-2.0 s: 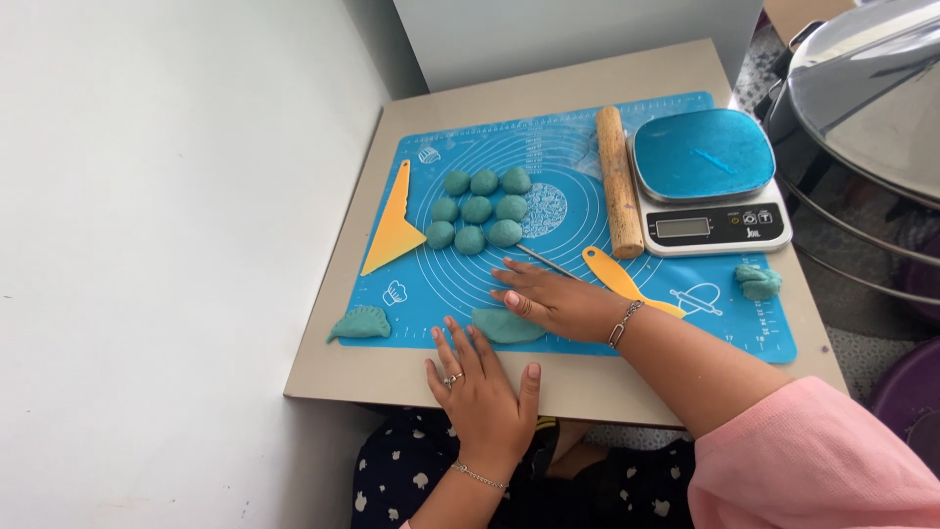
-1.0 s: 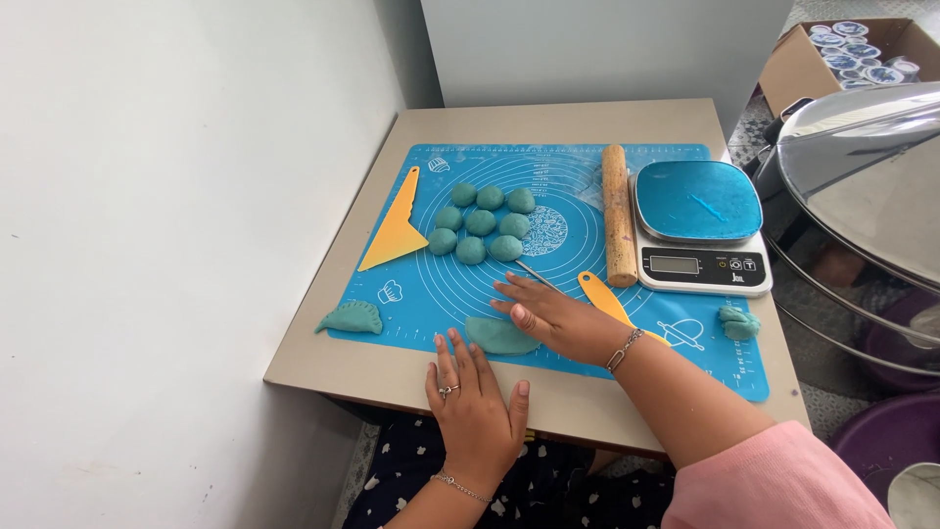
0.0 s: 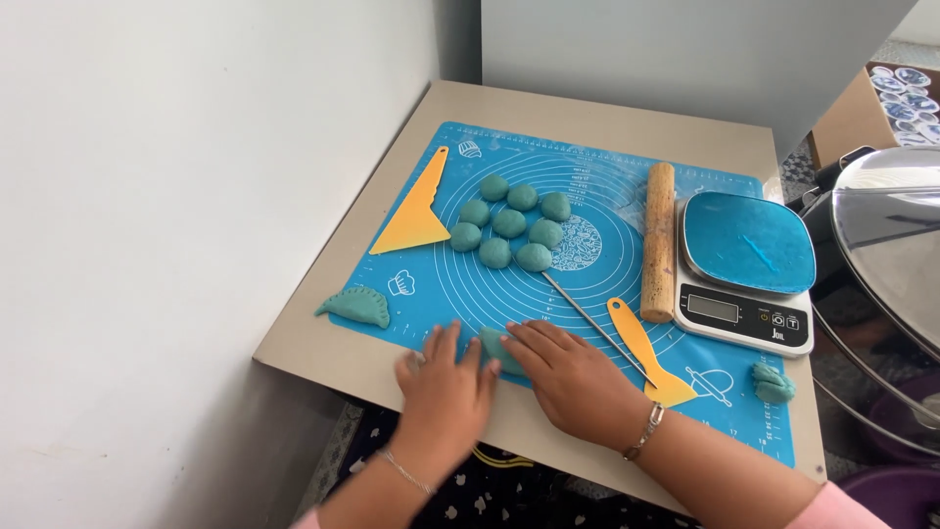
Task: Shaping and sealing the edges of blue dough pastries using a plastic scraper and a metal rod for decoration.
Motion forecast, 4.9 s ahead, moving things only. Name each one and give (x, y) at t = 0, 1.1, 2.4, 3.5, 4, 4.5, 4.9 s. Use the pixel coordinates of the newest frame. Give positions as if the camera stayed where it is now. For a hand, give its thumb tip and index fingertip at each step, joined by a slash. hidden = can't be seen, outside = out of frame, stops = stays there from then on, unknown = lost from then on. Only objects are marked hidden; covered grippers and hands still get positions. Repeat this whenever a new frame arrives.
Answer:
left hand: (494, 364)/(477, 343) (486, 348)/(522, 248) (487, 351)/(526, 256) (496, 365)/(540, 265) (496, 365)/(541, 269) (498, 368)/(544, 272) (500, 371)/(548, 273)
right hand: (534, 377)/(501, 341) (483, 408)/(473, 347) (474, 406)/(471, 348) (510, 403)/(495, 367) (509, 399)/(491, 371) (511, 399)/(493, 370) (521, 403)/(499, 373)

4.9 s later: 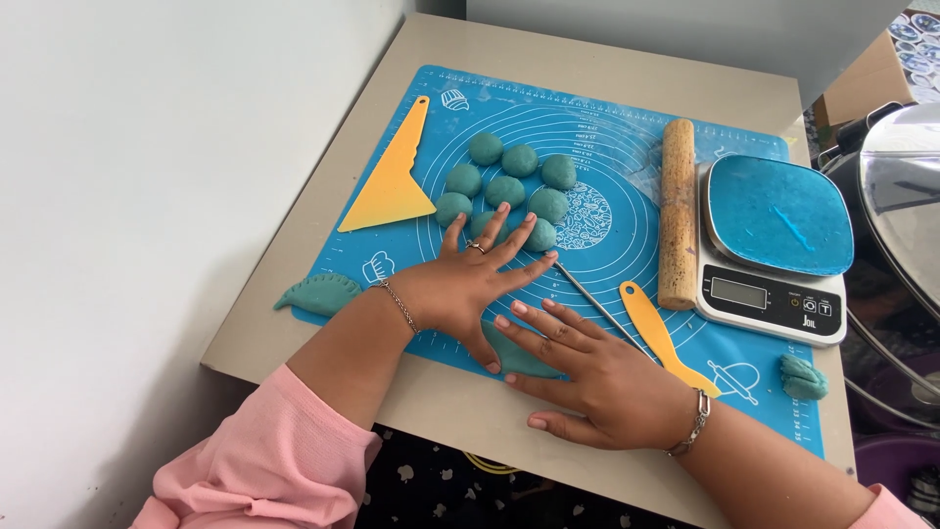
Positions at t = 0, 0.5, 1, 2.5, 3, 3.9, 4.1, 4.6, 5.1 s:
left hand: (501, 374)/(557, 258) (507, 381)/(564, 264) (510, 384)/(568, 266) (505, 380)/(559, 262) (498, 370)/(547, 251) (480, 364)/(532, 244) (485, 367)/(536, 248) stops
right hand: (532, 422)/(503, 382) (542, 407)/(537, 392) (542, 411)/(513, 384) (536, 421)/(504, 382) (525, 415)/(496, 379) (512, 419)/(486, 369) (512, 422)/(491, 376) (510, 419)/(481, 369) (507, 416)/(482, 372)

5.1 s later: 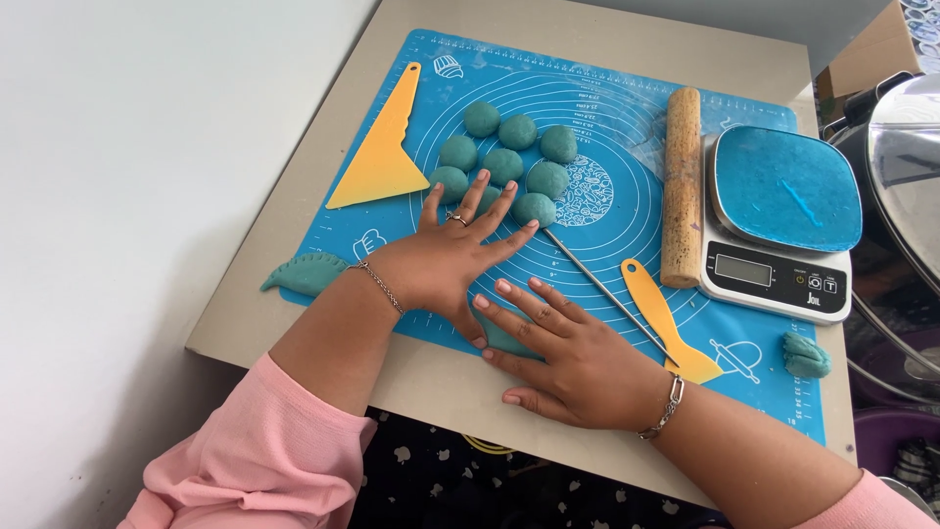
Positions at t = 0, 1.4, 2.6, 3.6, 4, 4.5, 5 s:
flat half-moon blue dough pastry: (504, 334) (522, 327) (533, 333) stops
left hand: (488, 348)/(540, 227) (505, 364)/(556, 239) (518, 366)/(567, 272) (518, 365)/(569, 275) (518, 366)/(566, 282) (525, 366)/(571, 286) (521, 368)/(566, 290)
right hand: (506, 398)/(479, 354) (507, 359)/(522, 264) (523, 365)/(531, 259) (537, 367)/(547, 255) (533, 373)/(539, 264) (530, 362)/(535, 271) (533, 365)/(534, 273)

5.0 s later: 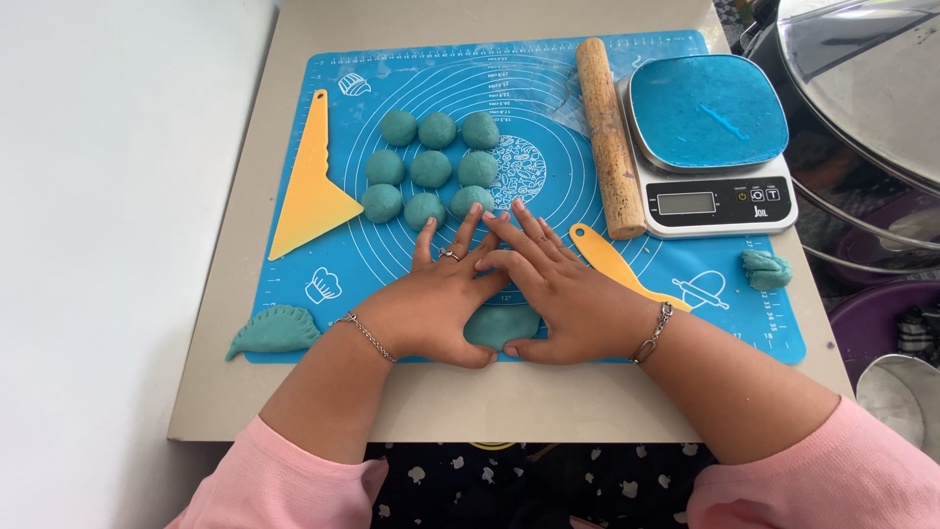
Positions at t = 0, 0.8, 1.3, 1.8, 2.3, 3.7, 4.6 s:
right hand: (507, 355)/(483, 266) (493, 355)/(473, 262) (491, 360)/(471, 263) (495, 354)/(474, 261) (500, 358)/(478, 251) (514, 347)/(488, 236) (523, 349)/(490, 224)

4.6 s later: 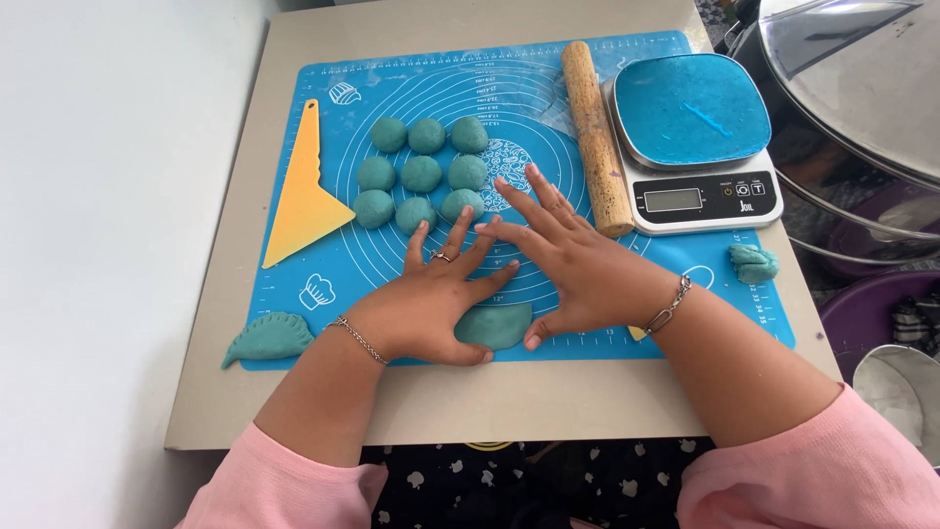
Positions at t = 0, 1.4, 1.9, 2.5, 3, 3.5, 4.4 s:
left hand: (494, 363)/(521, 268) (499, 362)/(524, 264) (501, 361)/(523, 266) (500, 361)/(522, 266) (500, 342)/(524, 293) (499, 341)/(521, 314) (501, 348)/(527, 306)
right hand: (515, 349)/(479, 226) (507, 349)/(470, 239) (512, 331)/(478, 214) (514, 330)/(479, 212) (527, 304)/(492, 208) (526, 301)/(493, 214) (528, 295)/(493, 222)

